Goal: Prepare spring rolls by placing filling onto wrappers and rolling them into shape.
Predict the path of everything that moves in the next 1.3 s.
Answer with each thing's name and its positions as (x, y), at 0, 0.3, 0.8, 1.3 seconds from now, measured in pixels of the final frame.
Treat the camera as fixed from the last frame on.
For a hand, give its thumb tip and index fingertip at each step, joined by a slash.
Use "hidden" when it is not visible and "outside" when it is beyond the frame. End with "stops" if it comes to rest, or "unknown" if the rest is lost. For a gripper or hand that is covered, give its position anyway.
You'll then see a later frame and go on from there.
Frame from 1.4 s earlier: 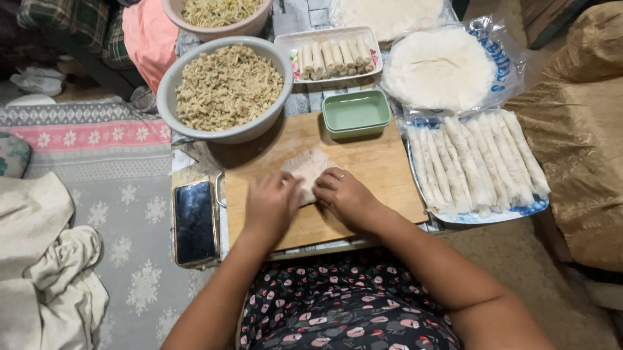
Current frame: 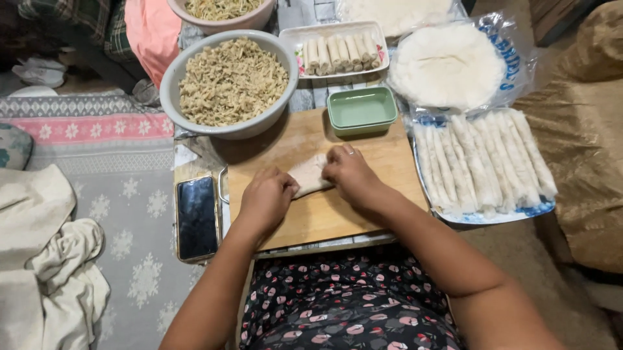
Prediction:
left hand: (296, 191)/(293, 188) (307, 195)/(309, 188) (318, 203)/(315, 182) (323, 206)/(315, 183)
right hand: (326, 177)/(328, 178) (325, 189)/(322, 186) (338, 134)/(345, 110) (333, 190)/(318, 167)

